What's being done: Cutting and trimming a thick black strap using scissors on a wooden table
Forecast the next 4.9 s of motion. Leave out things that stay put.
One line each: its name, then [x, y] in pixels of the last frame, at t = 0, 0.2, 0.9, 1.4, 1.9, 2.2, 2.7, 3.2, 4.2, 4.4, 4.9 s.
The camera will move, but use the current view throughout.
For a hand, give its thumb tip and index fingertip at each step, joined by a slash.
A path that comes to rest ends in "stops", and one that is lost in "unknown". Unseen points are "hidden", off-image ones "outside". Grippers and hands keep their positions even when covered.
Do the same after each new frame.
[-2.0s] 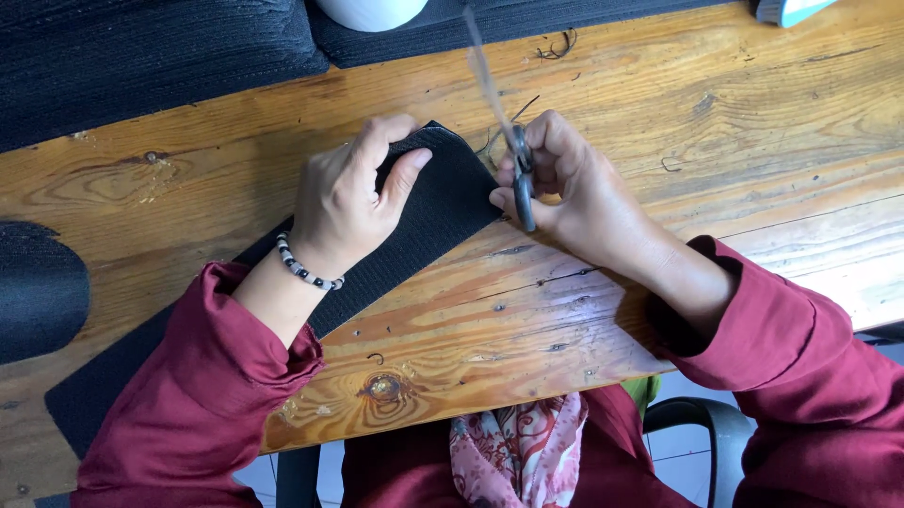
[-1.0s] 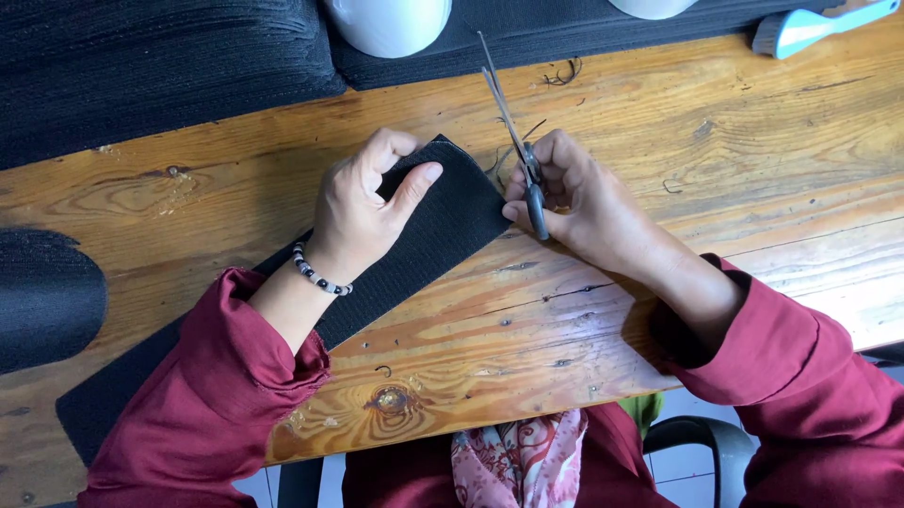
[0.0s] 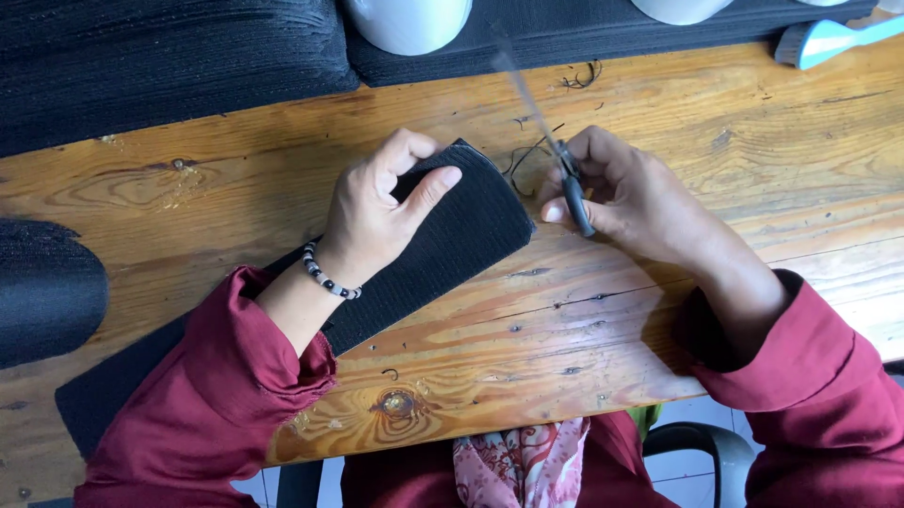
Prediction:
black-handled scissors: [557, 150] [557, 154] [536, 179] [542, 162] [566, 151] [537, 163] [540, 162] [538, 161] [547, 152] [550, 154] [583, 148]
left hand: [452, 167]/[435, 165] [453, 167]/[436, 160] [449, 162]/[439, 151] [455, 180]/[434, 150] [452, 174]/[432, 143] [454, 179]/[434, 145] [428, 152]/[429, 144] [436, 145]/[444, 142] [436, 147]/[434, 135] [436, 149]/[435, 134] [419, 140]/[419, 132]
right hand: [544, 217]/[555, 181] [535, 229]/[546, 189] [515, 219]/[543, 181] [520, 218]/[539, 182] [520, 213]/[536, 177] [514, 217]/[534, 182] [515, 212]/[534, 182] [516, 218]/[531, 185] [517, 209]/[543, 184] [518, 210]/[541, 184] [601, 179]/[648, 128]

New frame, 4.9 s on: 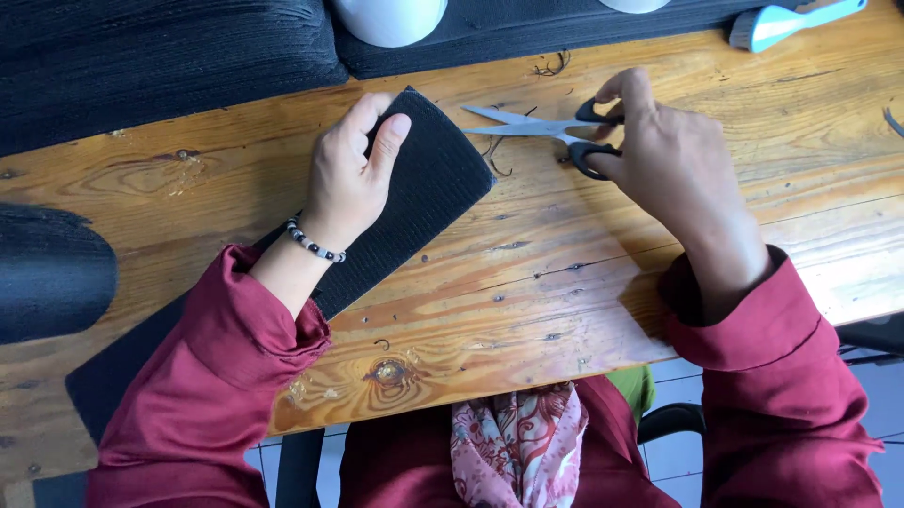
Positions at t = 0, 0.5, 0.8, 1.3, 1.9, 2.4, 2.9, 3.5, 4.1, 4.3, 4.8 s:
thick black strap: [370, 251] [385, 262] [394, 271] [345, 254] [339, 236] [333, 231] [328, 221] [323, 249] [351, 234] [355, 238] [349, 263]
black-handled scissors: [554, 128] [573, 151] [583, 150] stops
left hand: [400, 119]/[402, 115] [445, 120]/[444, 100] [466, 130]/[465, 105] [346, 218]/[341, 145] [356, 170]/[351, 147] [340, 193]/[319, 154] [267, 228]/[245, 207] [233, 276]/[211, 240] [254, 237]/[209, 232] [210, 244]/[158, 274] [329, 250]/[312, 188]
right hand: [573, 157]/[611, 107] [612, 168]/[616, 143] [495, 168]/[500, 158] [496, 137]/[495, 140] [501, 138]/[496, 135] [518, 122]/[516, 122] [551, 173]/[540, 153] [533, 202]/[583, 216] [554, 170]/[572, 183] [558, 168]/[573, 180] [505, 180]/[538, 186]

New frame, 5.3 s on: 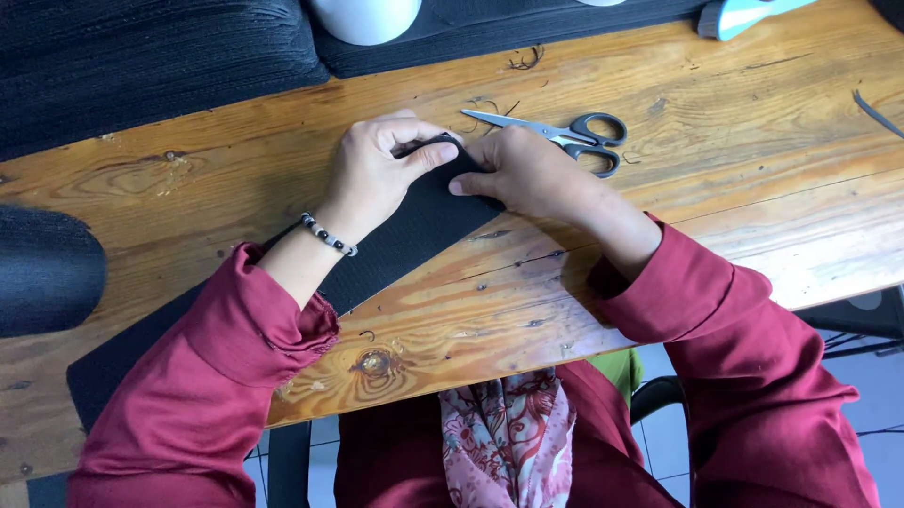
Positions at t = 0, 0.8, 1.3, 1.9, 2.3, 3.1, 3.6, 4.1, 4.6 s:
left hand: [456, 146]/[456, 139] [450, 143]/[450, 136] [449, 139]/[454, 134] [446, 133]/[449, 131] [445, 127]/[451, 128] [436, 133]/[425, 142] [443, 147]/[424, 140] stops
right hand: [453, 186]/[465, 189] [457, 188]/[467, 188] [461, 186]/[468, 183] [450, 190]/[462, 186] [444, 176]/[459, 186] [446, 178]/[460, 184] [469, 191]/[508, 190] [467, 191]/[506, 191] [468, 194]/[507, 204]

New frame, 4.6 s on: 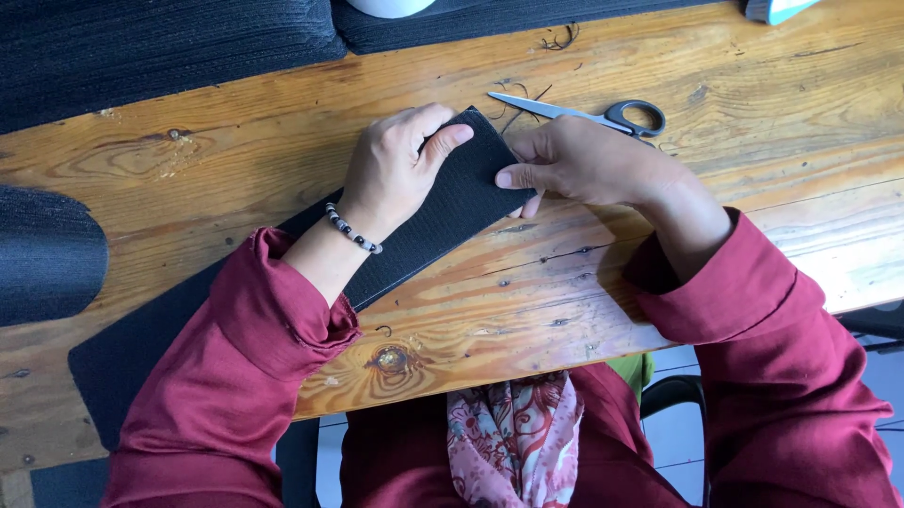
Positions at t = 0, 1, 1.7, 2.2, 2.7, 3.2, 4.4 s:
black-handled scissors: [585, 117] [582, 120] [589, 121] [589, 121] [586, 122] [595, 116] [529, 118]
right hand: [495, 185]/[536, 196] [626, 137]/[626, 114] [515, 196]/[526, 200] [519, 193]/[526, 196] [628, 134]/[632, 121] [638, 137]/[644, 114] [558, 166]/[567, 106]

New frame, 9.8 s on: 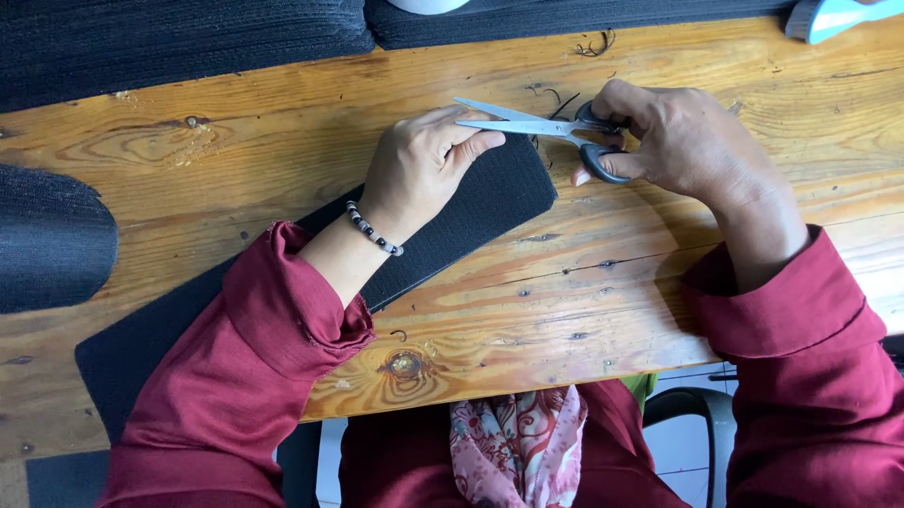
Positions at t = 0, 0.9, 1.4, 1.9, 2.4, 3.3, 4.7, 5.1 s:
thick black strap: [414, 253] [415, 254] [414, 253] [414, 255] [415, 255] [412, 251] [377, 231] [373, 224]
black-handled scissors: [557, 127] [555, 128] [556, 125] [553, 125] [553, 125] [588, 83] [518, 113] [525, 93]
left hand: [499, 139]/[495, 131] [501, 140]/[498, 136] [501, 139]/[498, 130] [503, 140]/[501, 129] [502, 141]/[502, 125] [496, 130]/[478, 137] [448, 128]/[451, 80] [433, 109]/[433, 85]
right hand: [582, 177]/[610, 123] [580, 175]/[607, 126] [578, 171]/[607, 119] [578, 169]/[604, 115] [573, 169]/[604, 112] [580, 143]/[606, 108] [514, 143]/[552, 117] [504, 119]/[548, 96]

